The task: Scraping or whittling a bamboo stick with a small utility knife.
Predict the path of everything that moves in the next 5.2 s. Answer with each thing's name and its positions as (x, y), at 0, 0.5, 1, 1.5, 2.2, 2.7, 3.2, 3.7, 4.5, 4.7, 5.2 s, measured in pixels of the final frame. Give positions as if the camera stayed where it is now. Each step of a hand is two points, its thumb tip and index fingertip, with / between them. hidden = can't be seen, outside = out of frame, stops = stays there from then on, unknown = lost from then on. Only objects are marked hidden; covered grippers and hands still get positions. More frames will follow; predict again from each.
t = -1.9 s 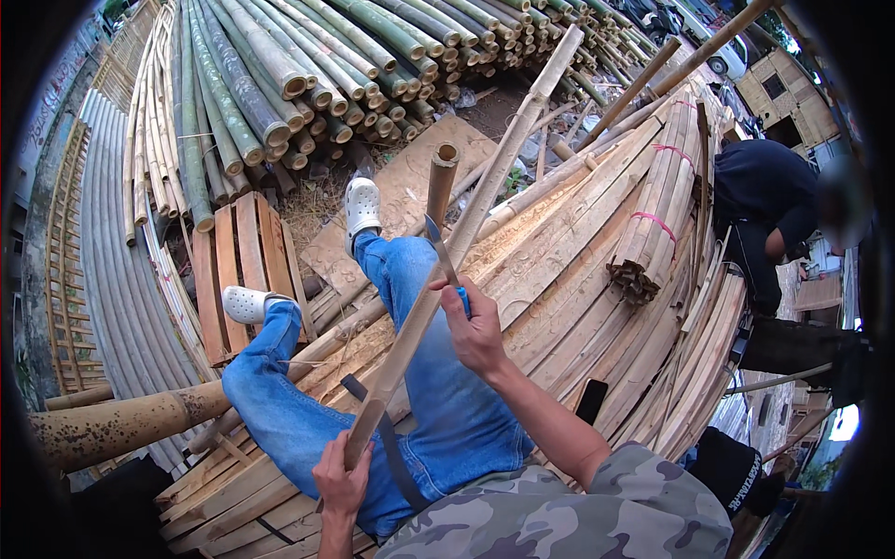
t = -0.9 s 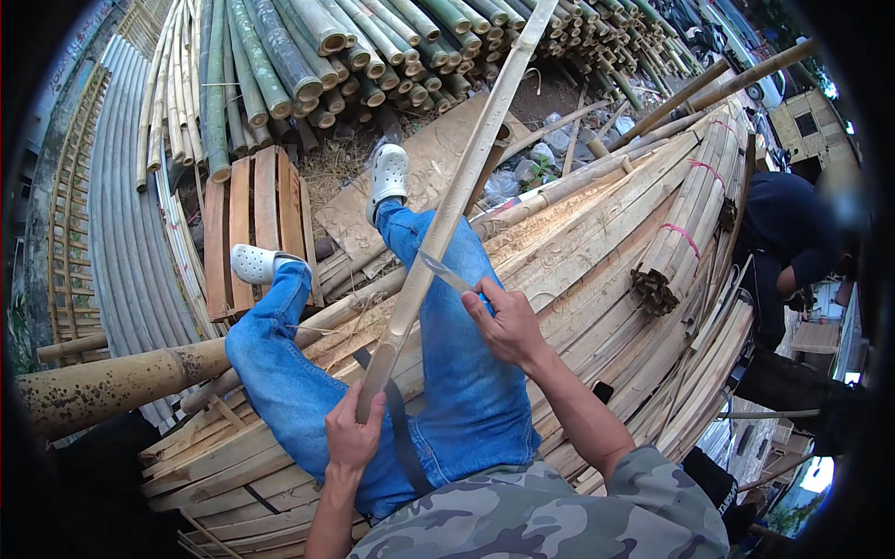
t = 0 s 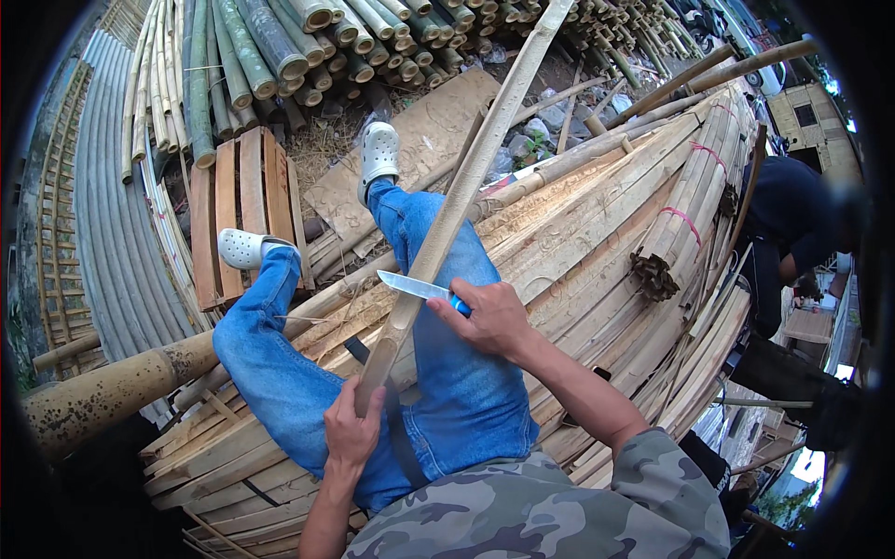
long split bamboo strip: (459, 198) (456, 207) (459, 209) (460, 218) (468, 209) (466, 205) (468, 197) (474, 194) (473, 189) (465, 196) (475, 196)
blue-handled knife: (439, 295) (431, 305) (431, 304) (446, 319) (463, 270) (516, 166) (481, 211) (447, 314) (480, 237) (491, 197) (530, 160)
right hand: (431, 306)/(461, 305) (423, 317)/(456, 311) (431, 305)/(469, 301) (445, 318)/(482, 315) (466, 267)/(498, 275) (496, 182)/(522, 205) (469, 221)/(499, 234) (449, 291)/(483, 289) (475, 236)/(502, 246) (485, 205)/(509, 230) (532, 165)/(537, 171)

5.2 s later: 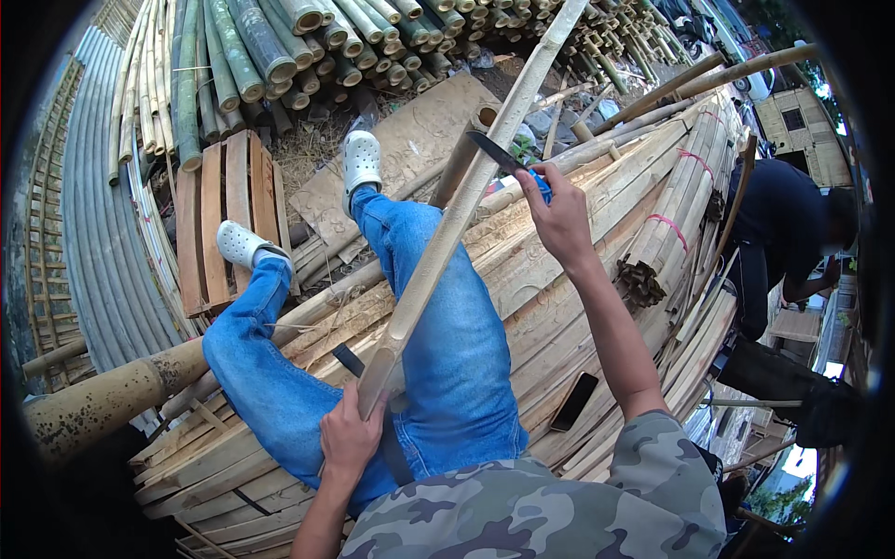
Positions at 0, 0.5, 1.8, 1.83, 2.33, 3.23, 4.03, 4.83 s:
long split bamboo strip: (463, 204) (470, 216) (455, 183) (455, 183) (459, 181) (453, 191) (458, 188) (453, 195)
blue-handled knife: (519, 169) (495, 195) (459, 204) (449, 223) (510, 102) (489, 157) (511, 130) (490, 156)
right hand: (521, 175)/(526, 180) (497, 194)/(509, 221) (465, 194)/(481, 224) (456, 215)/(473, 243) (508, 100)/(516, 125) (503, 156)/(499, 182) (507, 137)/(507, 158) (489, 161)/(494, 185)

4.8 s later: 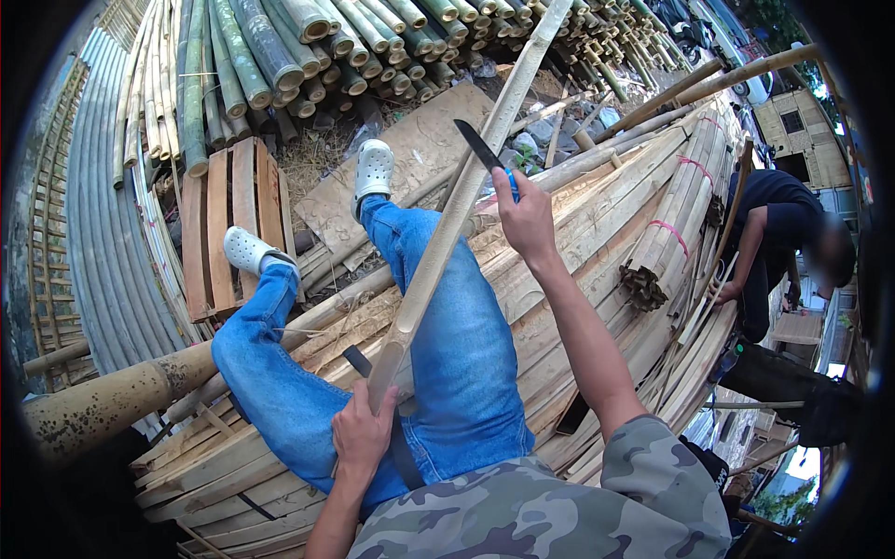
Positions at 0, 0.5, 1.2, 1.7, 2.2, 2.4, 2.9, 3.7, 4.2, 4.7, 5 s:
long split bamboo strip: (460, 204) (462, 202) (464, 205) (460, 213) (455, 216) (453, 220) (460, 219) (476, 203) (470, 187) (464, 194) (457, 209)
blue-handled knife: (496, 166) (500, 152) (474, 235) (473, 224) (468, 213) (457, 249) (462, 245) (517, 135) (511, 121) (500, 145) (469, 220)
left hand: (395, 389)/(366, 387) (395, 390)/(370, 387) (397, 388)/(371, 385) (397, 388)/(371, 385) (396, 387)/(372, 386) (395, 389)/(370, 386) (398, 390)/(373, 387) (408, 374)/(385, 373) (409, 361)/(386, 370) (409, 358)/(385, 367) (410, 356)/(385, 362)
right hand: (495, 171)/(500, 194) (498, 162)/(500, 188) (474, 241)/(479, 258) (474, 230)/(481, 250) (469, 226)/(476, 245) (463, 244)/(475, 262) (470, 238)/(478, 258) (521, 139)/(519, 166) (514, 123)/(513, 148) (506, 148)/(505, 175) (477, 221)/(476, 240)

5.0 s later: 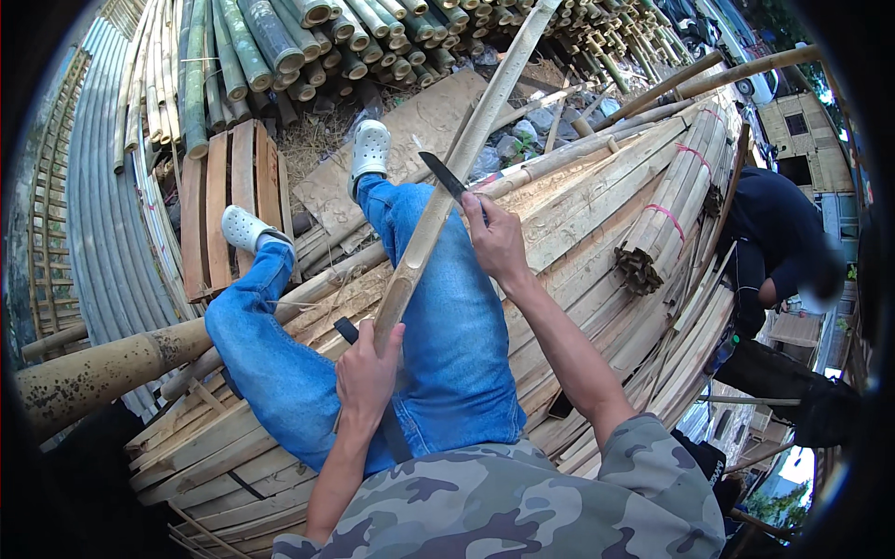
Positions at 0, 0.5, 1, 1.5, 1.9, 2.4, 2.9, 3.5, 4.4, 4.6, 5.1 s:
long split bamboo strip: (450, 182) (444, 196) (459, 189) (456, 190) (453, 194) (458, 193) (461, 192) (454, 200) (458, 199) stops
blue-handled knife: (461, 193) (449, 243) (454, 215) (486, 173) (471, 201) (461, 214) (435, 265) (448, 237) (438, 282) (435, 276) (438, 283)
right hand: (470, 193)/(469, 214) (454, 244)/(464, 266) (459, 212)/(467, 231) (482, 192)/(484, 215) (469, 214)/(477, 236) (468, 209)/(476, 230) (450, 248)/(466, 266) (449, 251)/(462, 269) (450, 277)/(458, 301) stops

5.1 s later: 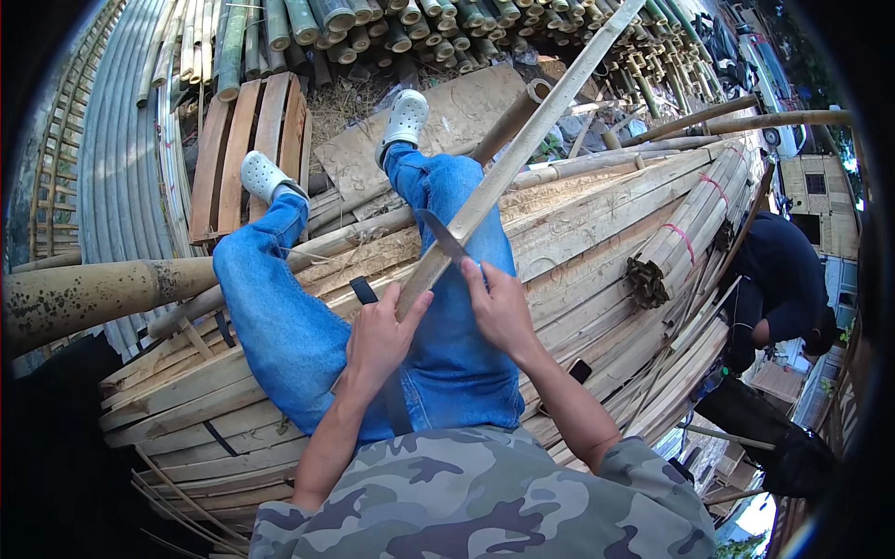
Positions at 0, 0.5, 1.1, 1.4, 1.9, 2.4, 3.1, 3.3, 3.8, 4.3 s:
long split bamboo strip: (499, 177) (494, 174) (502, 168) (511, 156) (517, 158) (497, 137) (476, 165) (473, 169) (471, 177) (469, 182)
blue-handled knife: (461, 256) (504, 183) (483, 212) (561, 103) (563, 145) (536, 154) (456, 244) (456, 243) (445, 255) (442, 257)
left hand: (426, 293)/(402, 305) (425, 298)/(397, 305) (425, 299)/(395, 302) (423, 301)/(391, 301) (420, 306)/(392, 314) (412, 295)/(385, 302) (416, 291)/(387, 289) (416, 292)/(385, 289) (419, 293)/(388, 295) (417, 293)/(385, 302)
right hand: (473, 254)/(476, 280) (494, 199)/(495, 226) (496, 202)/(498, 220) (562, 104)/(560, 130) (566, 147)/(558, 174) (534, 155)/(531, 162) (452, 254)/(479, 264) (452, 253)/(480, 264) (442, 269)/(476, 274) (437, 269)/(470, 273)

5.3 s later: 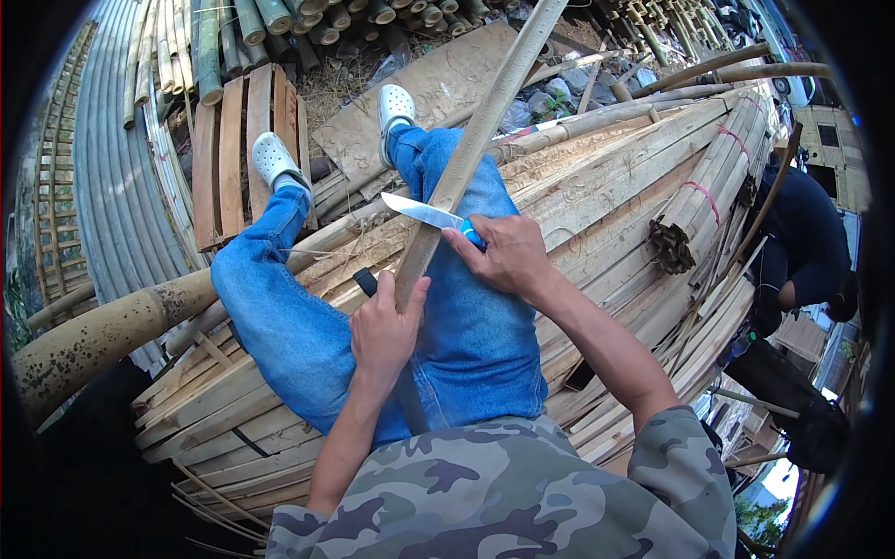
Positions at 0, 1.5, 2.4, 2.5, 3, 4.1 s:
long split bamboo strip: (466, 158) (471, 147) (502, 145) (504, 154) (471, 141) (456, 127)
blue-handled knife: (453, 222) (468, 224) (605, 130) (585, 136) (524, 99) (601, 250)
left hand: (426, 282)/(393, 288) (433, 282)/(404, 295) (360, 343)/(339, 335) (331, 376)/(312, 368) (332, 344)/(299, 319) (428, 207)/(397, 177)
right hand: (445, 237)/(482, 246) (464, 236)/(495, 250) (587, 122)/(574, 135) (586, 101)/(573, 108) (497, 90)/(493, 96) (594, 251)/(609, 247)

